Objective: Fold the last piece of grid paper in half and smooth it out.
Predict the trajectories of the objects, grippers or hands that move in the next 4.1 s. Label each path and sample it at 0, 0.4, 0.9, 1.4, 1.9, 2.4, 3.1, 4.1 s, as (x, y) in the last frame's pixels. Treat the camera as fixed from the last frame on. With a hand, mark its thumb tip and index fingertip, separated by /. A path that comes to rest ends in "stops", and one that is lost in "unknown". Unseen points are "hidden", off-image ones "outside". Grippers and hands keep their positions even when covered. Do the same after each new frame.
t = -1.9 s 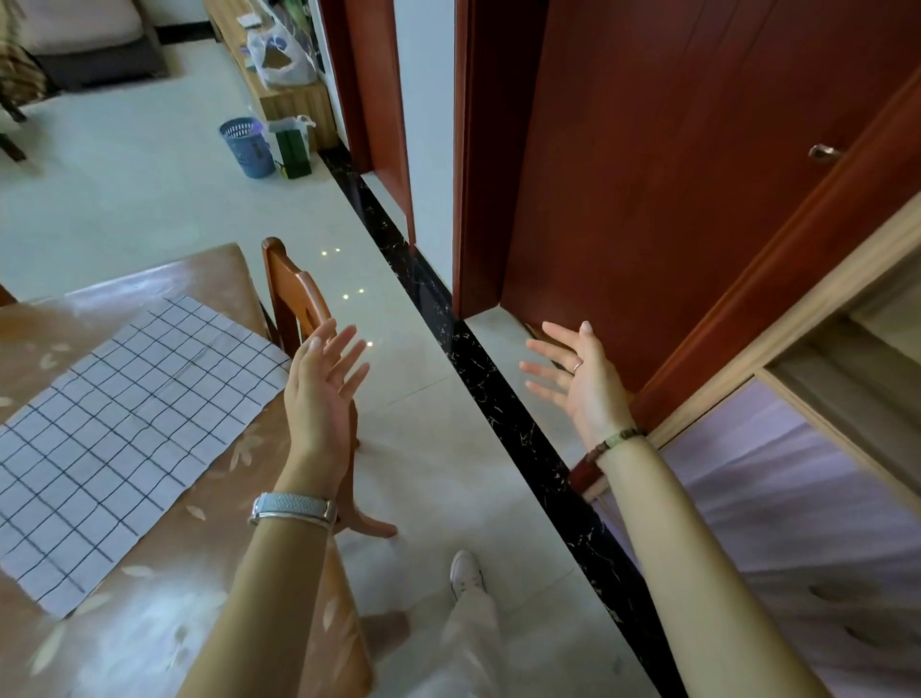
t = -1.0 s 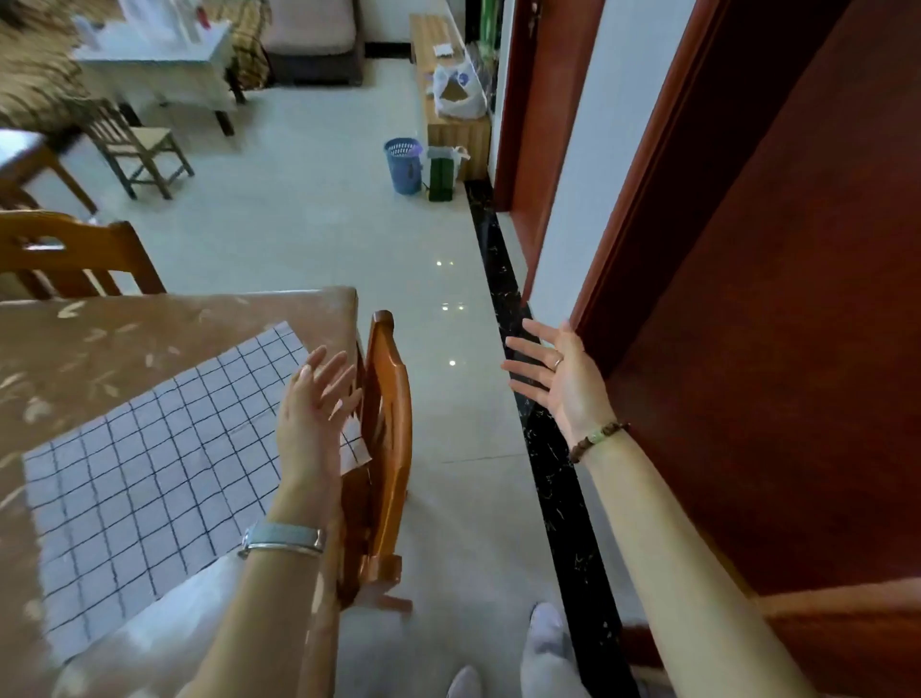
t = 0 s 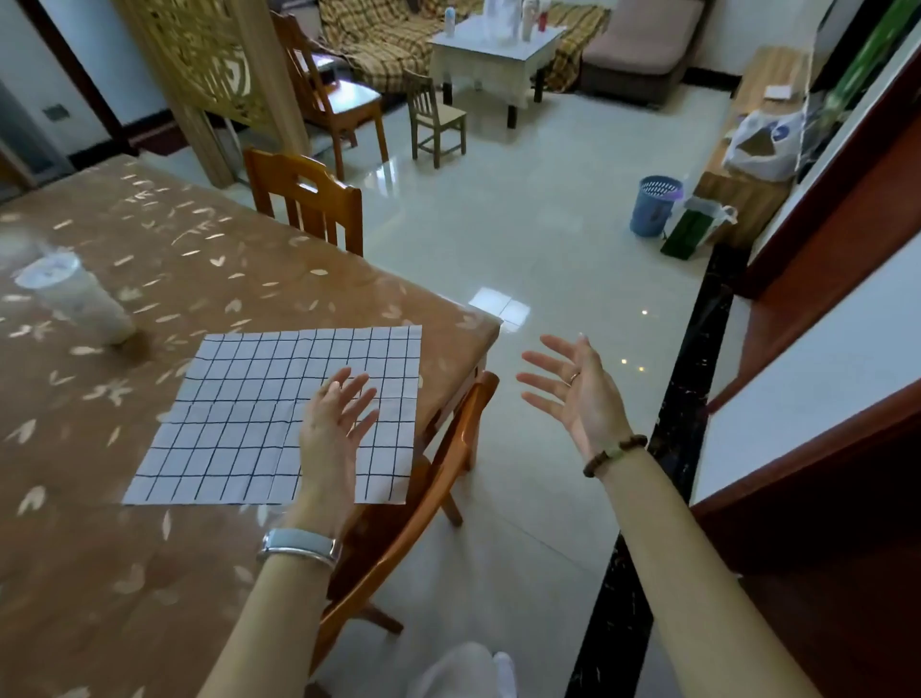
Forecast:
left hand: (335, 385)/(353, 370) (336, 351)/(353, 336) (325, 284)/(339, 274) (279, 327)/(283, 317) (352, 412)/(332, 391) (418, 453)/(383, 420) (397, 470)/(385, 430) (407, 444)/(379, 436)
right hand: (579, 335)/(540, 339) (547, 293)/(514, 304) (501, 213)/(475, 231) (389, 230)/(372, 245) (367, 329)/(355, 326) (403, 377)/(382, 380) (399, 392)/(373, 392) (391, 413)/(398, 416)

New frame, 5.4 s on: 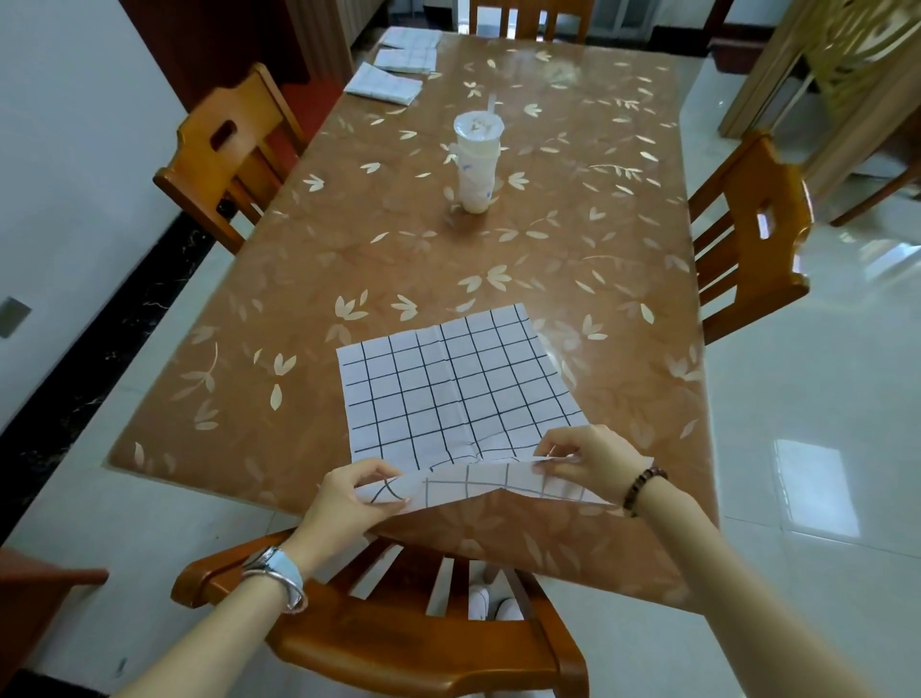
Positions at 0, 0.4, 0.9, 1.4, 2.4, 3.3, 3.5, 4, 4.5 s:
white grid paper: (460, 417) (460, 402) (450, 379) (440, 384) stops
left hand: (410, 500)/(404, 487) (372, 447)/(369, 447) (341, 360)/(344, 361) (339, 361)/(345, 376) (425, 377)/(427, 348) (430, 409)/(417, 372) (433, 418)/(420, 385) (401, 459)/(405, 418) (380, 438)/(391, 439)
right hand: (533, 468)/(537, 465) (564, 441)/(584, 430) (546, 337)/(548, 335) (524, 324)/(529, 328) (451, 359)/(449, 340) (455, 390)/(462, 355) (451, 412)/(459, 382) (490, 428)/(482, 407) (450, 465)/(434, 439)

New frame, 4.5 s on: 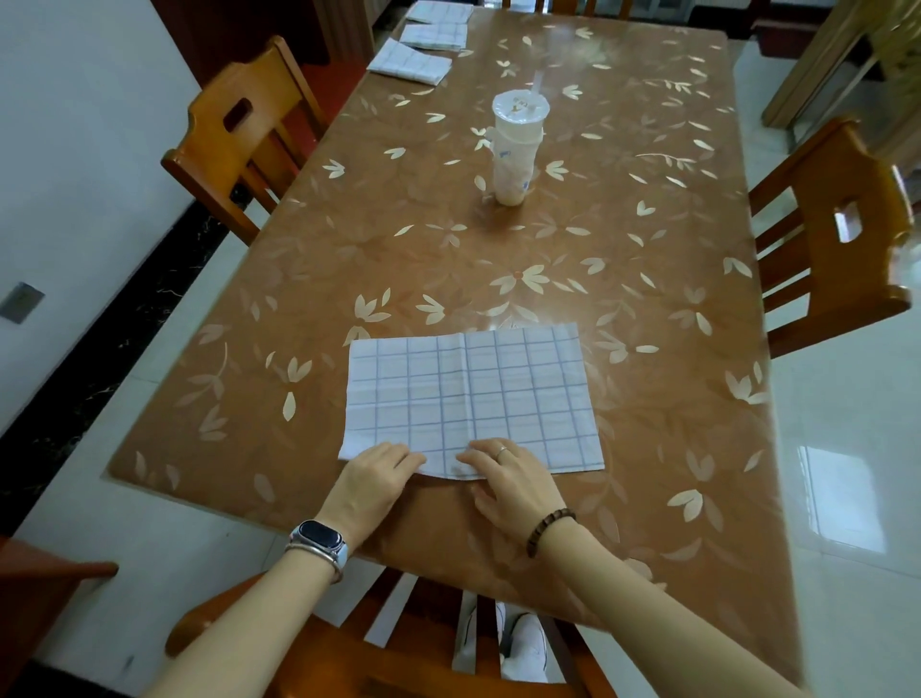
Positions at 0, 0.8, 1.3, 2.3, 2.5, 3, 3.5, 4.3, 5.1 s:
white grid paper: (469, 400) (535, 416) (585, 435) (614, 430) (607, 423) (597, 416) stops
left hand: (405, 462)/(416, 462) (453, 496)/(462, 489) (511, 500)/(516, 496) (548, 424)/(552, 412) (551, 402)/(554, 399) (526, 391)/(520, 410) (528, 400)/(514, 388) (599, 448)/(588, 408) (578, 423)/(567, 380)
right hand: (482, 496)/(464, 464) (568, 500)/(553, 490) (595, 532)/(587, 511) (688, 458)/(684, 449) (679, 441)/(678, 447) (668, 414)/(673, 426) (665, 410)/(674, 424) (610, 419)/(615, 393) (653, 413)/(670, 388)

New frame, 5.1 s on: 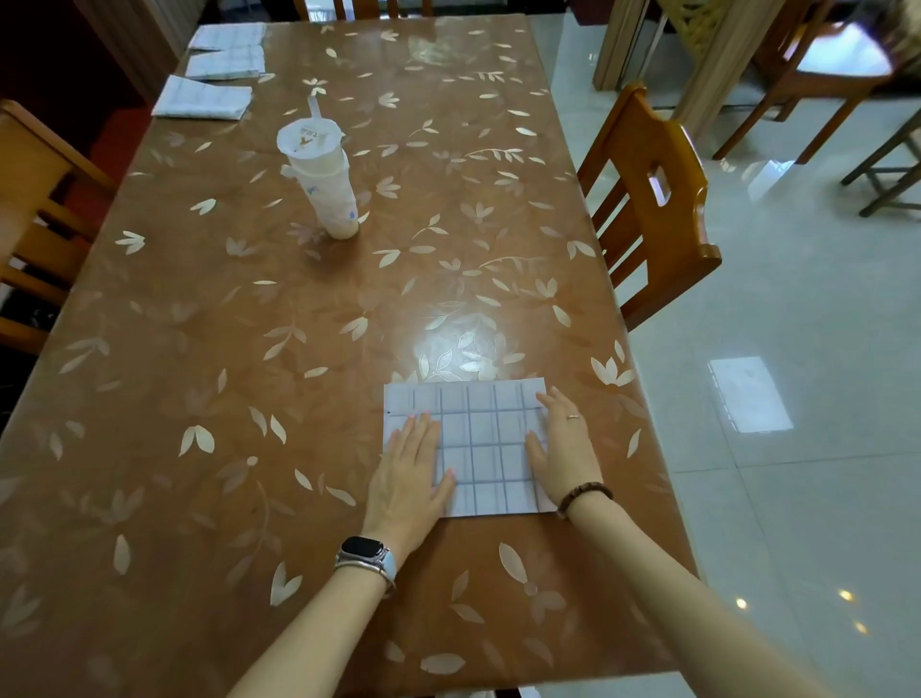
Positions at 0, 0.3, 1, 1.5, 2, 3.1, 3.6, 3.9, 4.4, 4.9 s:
white grid paper: (471, 446) (471, 449) (468, 451) (469, 463) (459, 511) (443, 499) stops
left hand: (454, 465)/(436, 418) (525, 518)/(529, 487) (541, 522)/(538, 482) (524, 521)/(534, 485) (445, 599)/(485, 563) (376, 518)/(373, 528) (376, 523)/(364, 520) (432, 534)/(424, 489) (437, 527)/(417, 481) (415, 533)/(381, 486)
right hand: (528, 427)/(540, 393) (565, 466)/(577, 444) (552, 500)/(568, 487) (565, 507)/(581, 486) (556, 522)/(538, 514) (500, 483)/(510, 489) (498, 482)/(508, 490) (499, 482)/(511, 487) (435, 516)/(428, 473) (457, 494)/(458, 454)

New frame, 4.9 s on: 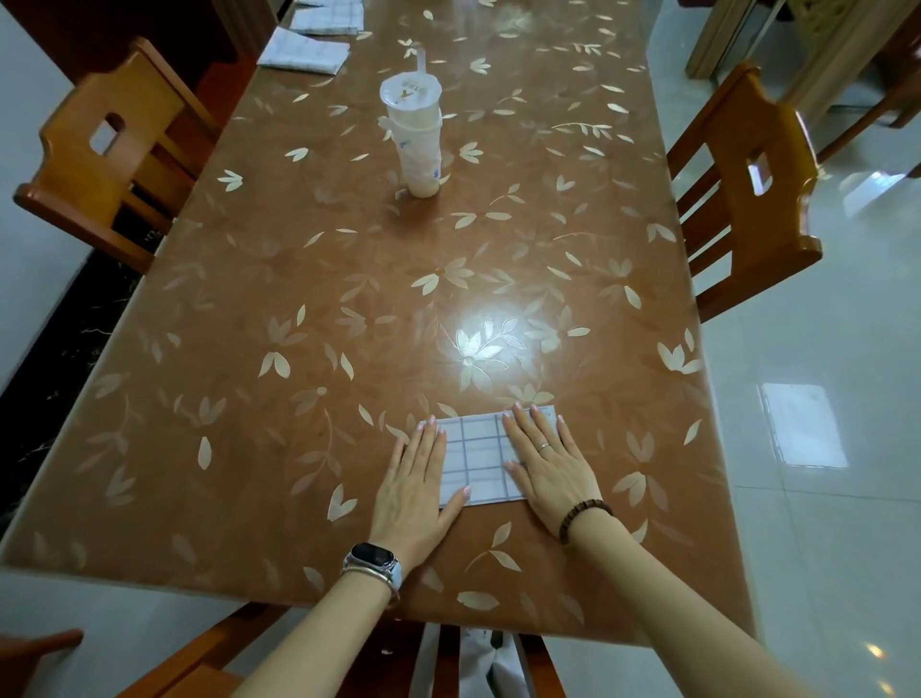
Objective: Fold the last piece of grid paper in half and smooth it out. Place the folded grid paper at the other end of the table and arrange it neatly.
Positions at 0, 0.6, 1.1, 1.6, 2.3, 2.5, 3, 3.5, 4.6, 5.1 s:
white grid paper: (491, 456) (501, 462) (502, 483) (492, 485) (481, 496) (457, 497) (308, 549) outside outside outside
left hand: (466, 479)/(437, 433) (474, 426)/(467, 410) (481, 447)/(463, 450) (467, 455)/(461, 464) (443, 457)/(453, 463) (406, 473)/(422, 471) (232, 555)/(245, 540) outside outside outside
right hand: (511, 451)/(513, 416) (579, 487)/(571, 478) (572, 501)/(562, 500) (521, 493)/(525, 486) (514, 479)/(506, 465) (493, 480)/(490, 470) (352, 508)/(351, 503) (0, 609)/(17, 593) outside outside

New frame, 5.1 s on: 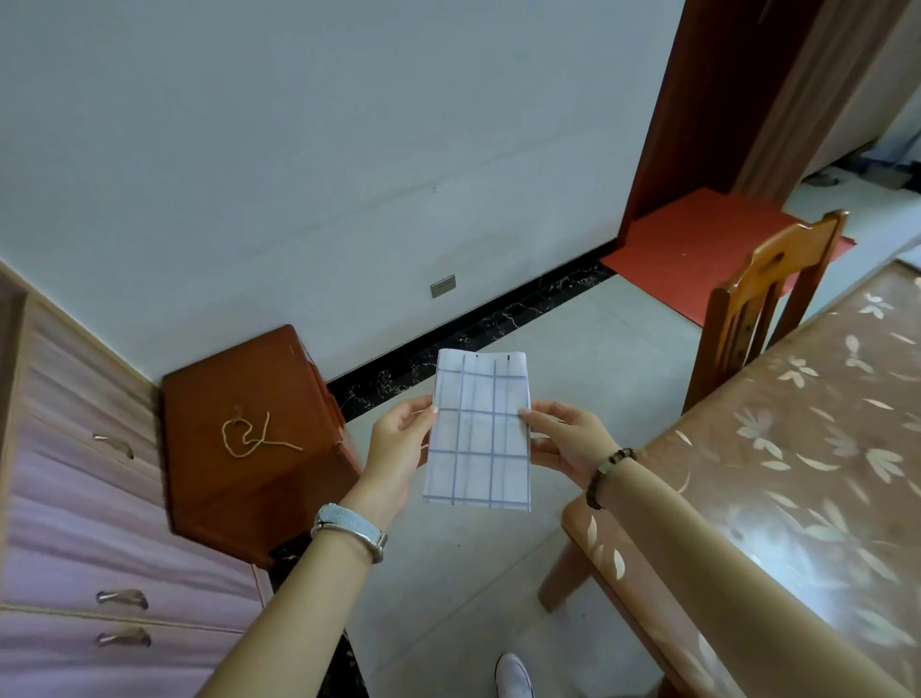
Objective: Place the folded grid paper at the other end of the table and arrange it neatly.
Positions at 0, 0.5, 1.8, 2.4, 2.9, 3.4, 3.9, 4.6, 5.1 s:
white grid paper: (479, 427) (471, 364) (542, 231) (618, 194) (654, 162) (681, 136) (745, 131) (851, 143) outside
left hand: (433, 408)/(439, 400) (442, 345)/(447, 337) (522, 218)/(525, 216) (606, 178)/(607, 177) (646, 144)/(649, 146) (676, 120)/(681, 122) (737, 116)/(743, 118) (848, 129)/(856, 130) outside
right hand: (520, 413)/(515, 414) (507, 356)/(505, 356) (568, 228)/(567, 225) (646, 195)/(646, 194) (678, 160)/(679, 161) (702, 136)/(705, 135) (768, 129)/(769, 131) (873, 145)/(876, 146) outside

